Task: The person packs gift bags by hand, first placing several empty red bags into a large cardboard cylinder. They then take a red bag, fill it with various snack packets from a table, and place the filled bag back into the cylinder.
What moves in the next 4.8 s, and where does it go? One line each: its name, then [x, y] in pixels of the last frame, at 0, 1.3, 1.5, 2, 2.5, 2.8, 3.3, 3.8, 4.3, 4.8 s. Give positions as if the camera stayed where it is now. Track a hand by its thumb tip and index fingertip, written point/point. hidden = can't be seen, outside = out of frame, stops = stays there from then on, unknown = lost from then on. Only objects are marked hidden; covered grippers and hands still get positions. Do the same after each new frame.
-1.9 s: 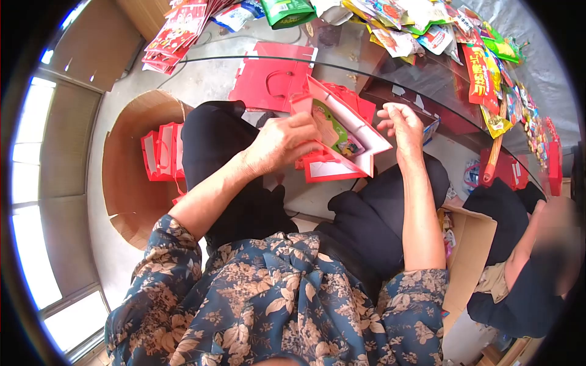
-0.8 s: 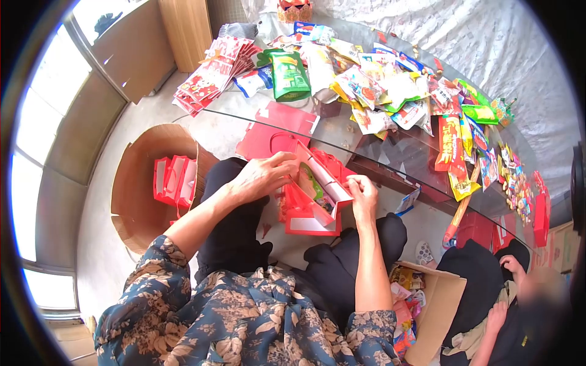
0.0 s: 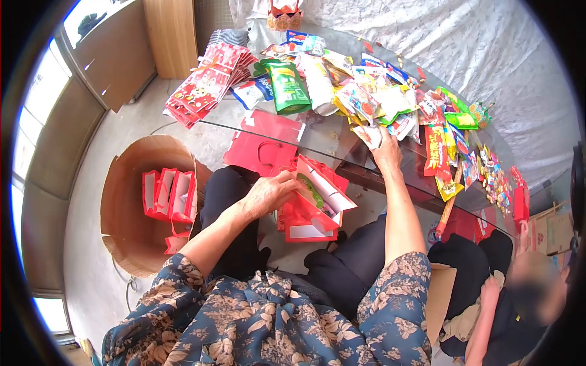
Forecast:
red paper gift bag: [319, 194] [312, 200] [310, 202] [311, 195] [311, 192] [307, 198] [311, 197] [188, 177] [121, 204] [137, 225]
white and red snack packet: [369, 136] [321, 207] [317, 209] [318, 207] [320, 208] [321, 209] [321, 209] hidden hidden hidden
left hand: [291, 196]/[297, 187] [289, 211]/[293, 202] [290, 213]/[295, 203] [295, 216]/[299, 207] [296, 216]/[299, 207] [294, 213]/[297, 204] [309, 225]/[311, 216] [200, 160]/[189, 152] [109, 199]/[103, 202] [133, 230]/[129, 229]
right hand: [367, 144]/[379, 127] [348, 205]/[348, 199] [343, 214]/[342, 202] [324, 215]/[325, 210] [321, 208]/[324, 208] [332, 202]/[328, 193] [356, 193]/[355, 191] [351, 201]/[349, 198] [349, 202]/[347, 199] [346, 207]/[343, 204]

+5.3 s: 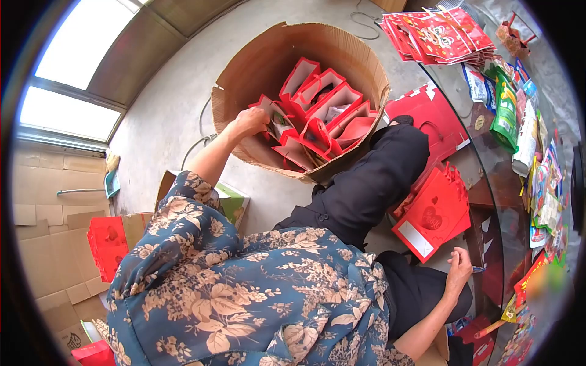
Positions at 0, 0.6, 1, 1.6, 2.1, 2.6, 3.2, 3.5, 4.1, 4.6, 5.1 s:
red paper gift bag with heart design: [432, 216] [432, 216] [431, 213] [428, 210] [434, 210] [455, 211] [463, 209] [461, 213] [458, 206] [459, 205] [441, 219]
left hand: [262, 129]/[265, 124] [455, 178]/[458, 175] [427, 208]/[427, 187] [417, 201]/[415, 182] [426, 198]/[425, 179] [448, 185]/[441, 186] [456, 191]/[449, 168] [458, 186]/[451, 162] [451, 176]/[451, 159] [450, 168]/[450, 152] [449, 176]/[449, 166]
right hand: [456, 252]/[456, 248] [467, 231]/[467, 227] [443, 232]/[452, 229] [435, 231]/[436, 230] [443, 231]/[444, 231] [461, 236]/[463, 234] [458, 235]/[461, 232] [458, 231]/[463, 227] [457, 229]/[456, 229] [457, 235]/[460, 229] [455, 243]/[465, 234]

